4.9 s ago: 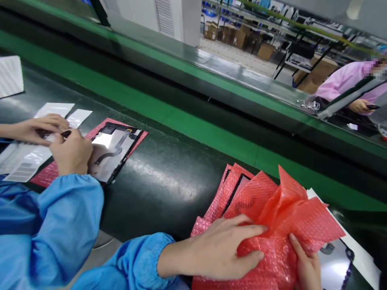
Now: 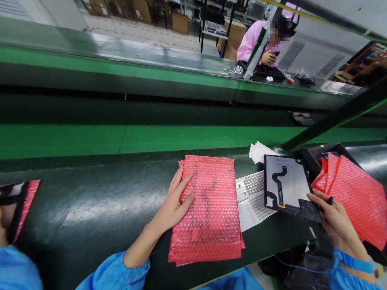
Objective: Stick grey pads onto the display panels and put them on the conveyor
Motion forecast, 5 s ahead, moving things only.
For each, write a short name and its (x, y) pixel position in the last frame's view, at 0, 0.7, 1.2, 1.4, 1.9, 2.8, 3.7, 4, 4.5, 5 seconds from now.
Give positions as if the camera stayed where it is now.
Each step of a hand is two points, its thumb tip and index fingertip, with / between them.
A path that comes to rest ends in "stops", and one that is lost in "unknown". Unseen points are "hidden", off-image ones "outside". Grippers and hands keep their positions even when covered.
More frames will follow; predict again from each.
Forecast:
display panel with ribbon cable: (289, 187) (210, 201) stops
black tweezers: (329, 201) (245, 205) (269, 180) (263, 187) (261, 184) (257, 178) (247, 184) stops
small grey pad: hidden hidden hidden hidden hidden (238, 185) (229, 194) stops
left hand: (192, 192)/(192, 174) (196, 196)/(186, 170) (197, 193)/(189, 168) (223, 216)/(229, 189) (255, 255)/(250, 223) (239, 212)/(233, 196) (224, 197)/(227, 200) (227, 198)/(229, 200) (225, 207)/(229, 193) (225, 207)/(229, 193)
right hand: (306, 197)/(311, 194) (225, 207)/(228, 205) (272, 168)/(260, 175) (268, 171)/(257, 185) (259, 183)/(254, 185) (251, 176)/(252, 181) (240, 185)/(241, 188) (244, 181)/(245, 183) (241, 181)/(242, 185) (241, 181)/(242, 185)

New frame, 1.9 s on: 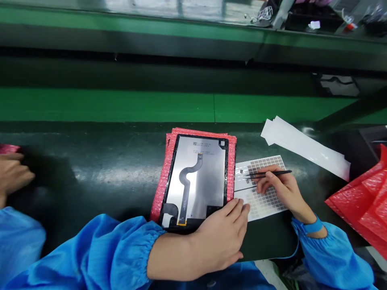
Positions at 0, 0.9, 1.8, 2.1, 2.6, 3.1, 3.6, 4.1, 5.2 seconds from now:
black tweezers: (268, 174) (263, 166) (246, 173) (251, 170) stops
small grey pad: hidden (236, 171) (222, 181) (223, 175) stops
left hand: (245, 253)/(246, 217) (228, 207)/(225, 186) (212, 184)/(215, 189) (215, 187)/(220, 188) (214, 195)/(223, 180) (214, 196)/(223, 179) (216, 195)/(224, 174) stops
right hand: (265, 172)/(259, 174) (254, 163)/(256, 169) (235, 173)/(237, 176) (243, 168)/(246, 171) (239, 168)/(242, 171) stops

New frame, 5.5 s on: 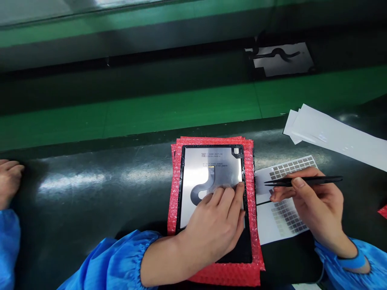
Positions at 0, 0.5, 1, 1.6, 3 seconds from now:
black tweezers: (304, 180) (307, 204) (305, 202) (308, 199) (204, 183)
left hand: (240, 211)/(241, 185) (241, 207)/(243, 181) (193, 167)/(188, 141) (188, 177)/(183, 151) (173, 191)/(176, 168)
right hand: (291, 178)/(287, 179) (293, 205)/(292, 208) (289, 203)/(289, 205) (299, 198)/(301, 204) (186, 182)/(199, 186)

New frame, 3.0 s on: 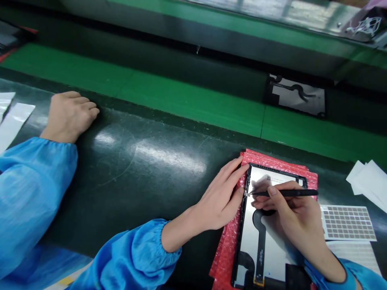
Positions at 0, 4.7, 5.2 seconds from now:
display panel with ribbon cable: (296, 95) (205, 132) (267, 209)
red bubble bag: hidden (276, 210) (262, 222)
black tweezers: (284, 193) (255, 233) outside
left hand: (240, 187)/(251, 167) (245, 209)/(234, 174) outside
right hand: (266, 185)/(268, 193) (255, 234)/(250, 222) outside/(383, 225)

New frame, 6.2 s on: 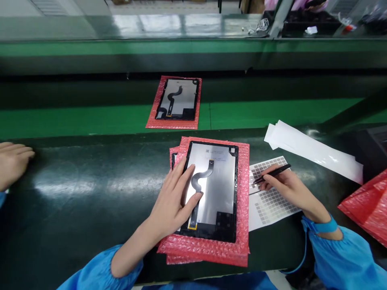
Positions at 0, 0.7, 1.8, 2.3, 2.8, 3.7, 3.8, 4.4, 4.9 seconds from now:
black tweezers: (272, 174) (262, 173) (254, 176) (256, 171) (256, 170) (256, 170) (258, 170) (282, 195) (280, 197)
left hand: (197, 192)/(195, 166) (233, 197)/(230, 188) (222, 189)/(219, 198) (228, 203)/(233, 187) (228, 202)/(232, 185) (229, 201)/(232, 183) (229, 201)/(232, 182) (232, 198)/(232, 179) (185, 167)/(184, 147)
right hand: (263, 175)/(261, 178) (255, 171)/(252, 174) (249, 174)/(246, 178) (248, 169)/(247, 174) (247, 169)/(246, 173) (247, 169)/(246, 174) (251, 167)/(248, 172) (273, 195)/(270, 199) (269, 197)/(267, 200)

